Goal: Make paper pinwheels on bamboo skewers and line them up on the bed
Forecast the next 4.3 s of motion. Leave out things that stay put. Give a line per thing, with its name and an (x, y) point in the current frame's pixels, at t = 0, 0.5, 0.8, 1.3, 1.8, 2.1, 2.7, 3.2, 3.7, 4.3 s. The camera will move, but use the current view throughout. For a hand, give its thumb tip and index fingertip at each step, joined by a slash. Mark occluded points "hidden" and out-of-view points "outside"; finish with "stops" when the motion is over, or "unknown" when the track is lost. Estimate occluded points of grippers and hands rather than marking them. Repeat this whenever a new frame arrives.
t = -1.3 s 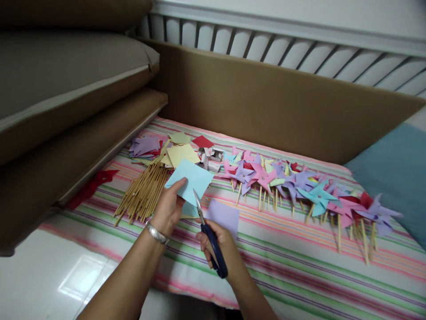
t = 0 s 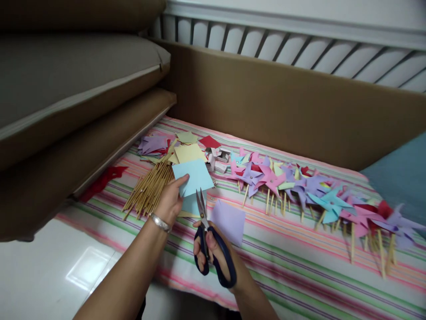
navy-handled scissors: (207, 233) (204, 230) (205, 229) (210, 229) (210, 228) (209, 228) (208, 230) (282, 225) (316, 231) (297, 228)
light blue paper square: (193, 177) (199, 176) (202, 178) (203, 179) (202, 179) (202, 178) (200, 178) (260, 239) (259, 233) (257, 235)
left hand: (191, 176)/(189, 172) (196, 179)/(194, 175) (199, 180)/(196, 177) (202, 182)/(197, 178) (202, 182)/(196, 178) (202, 182)/(196, 178) (198, 179)/(193, 174) (221, 215)/(219, 208) (224, 213)/(221, 209) (200, 196)/(195, 188)
right hand: (208, 230)/(196, 226) (202, 227)/(194, 225) (203, 226)/(195, 224) (203, 225)/(199, 220) (202, 225)/(199, 218) (202, 225)/(199, 217) (201, 227)/(199, 221) (288, 227)/(270, 212) (321, 230)/(297, 214) (292, 229)/(282, 211)

